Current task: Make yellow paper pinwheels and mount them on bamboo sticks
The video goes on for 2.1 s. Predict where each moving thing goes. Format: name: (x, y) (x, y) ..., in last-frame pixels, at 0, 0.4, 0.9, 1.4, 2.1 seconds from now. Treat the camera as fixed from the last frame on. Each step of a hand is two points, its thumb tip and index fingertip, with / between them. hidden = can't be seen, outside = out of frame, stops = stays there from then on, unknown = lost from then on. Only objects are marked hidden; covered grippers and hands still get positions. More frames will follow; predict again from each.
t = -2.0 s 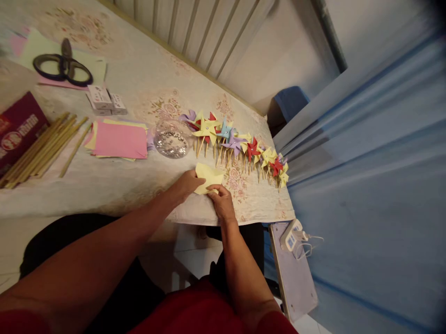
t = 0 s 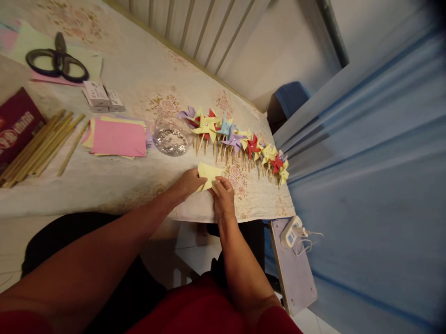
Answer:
yellow paper pinwheel: (210, 175) (213, 185) (212, 190) (216, 182) (208, 178)
left hand: (208, 181)/(212, 177) (210, 189)/(216, 186) (207, 192)/(212, 191) (214, 173)/(212, 177) (209, 178)/(210, 176)
right hand: (215, 181)/(217, 178) (222, 181)/(222, 178) (213, 191)/(211, 191) (216, 182)/(214, 180) (208, 177)/(208, 175)

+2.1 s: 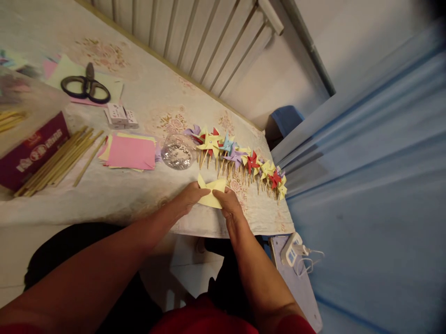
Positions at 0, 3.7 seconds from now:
right hand: (211, 191)/(211, 189) (215, 196)/(217, 201)

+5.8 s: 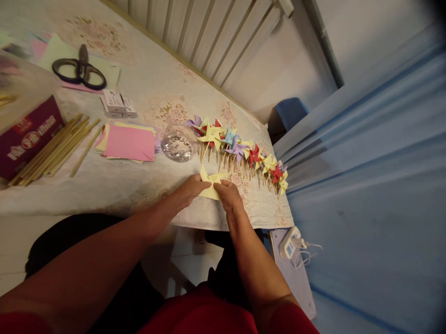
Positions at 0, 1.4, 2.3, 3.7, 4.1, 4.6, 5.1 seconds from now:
right hand: (213, 184)/(213, 186) (220, 194)/(221, 195) (215, 196)/(214, 190) (214, 188)/(215, 187) (215, 187)/(214, 190) stops

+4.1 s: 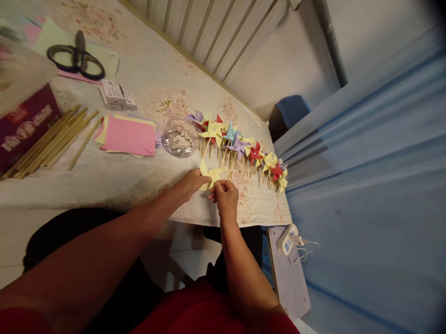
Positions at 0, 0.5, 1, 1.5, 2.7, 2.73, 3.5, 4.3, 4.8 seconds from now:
yellow paper pinwheel: (211, 177) (211, 176) (212, 177) (212, 177) (210, 176) (210, 176) (201, 178) stops
left hand: (212, 181)/(217, 179) (213, 182)/(216, 178) (212, 182)/(214, 180) (212, 183)/(215, 180) (212, 179)/(212, 177) (211, 179)/(212, 177) (202, 181)/(204, 179) (204, 182)/(207, 181) (205, 179)/(207, 177)
right hand: (216, 183)/(215, 186) (216, 185)/(215, 187) (216, 184)/(215, 187) (215, 184)/(214, 188) (227, 192)/(223, 191) (227, 192)/(223, 191) (232, 170)/(228, 172) (182, 146)/(179, 148) (201, 137)/(199, 138)

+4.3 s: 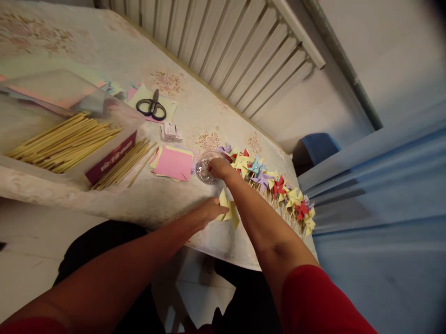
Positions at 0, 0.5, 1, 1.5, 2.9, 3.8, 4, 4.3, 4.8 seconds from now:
yellow paper pinwheel: (229, 209) (230, 207) (232, 202) stops
small silver thumbtack: hidden (229, 166) (249, 231) (247, 231) (244, 230) (237, 206) (237, 206) (237, 207) hidden
left hand: (230, 212)/(232, 211) (231, 209)/(233, 207) (233, 205)/(233, 201) (236, 202)/(235, 201) (236, 203)/(235, 199) (238, 206)/(239, 203) stops
right hand: (213, 173)/(210, 174) (232, 168)/(230, 170) (249, 229)/(246, 231) (246, 230)/(242, 231) (245, 231)/(241, 233) (240, 208)/(237, 209) stops

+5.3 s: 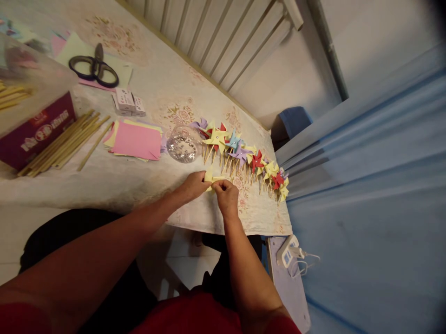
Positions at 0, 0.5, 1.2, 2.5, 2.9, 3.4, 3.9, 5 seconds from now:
right hand: (215, 184)/(213, 187) (213, 184)/(213, 186) (212, 184)/(213, 187) (213, 187)/(212, 188) (225, 188)/(223, 190) (219, 193)/(215, 193) (218, 194)/(214, 194) (221, 194)/(218, 194)

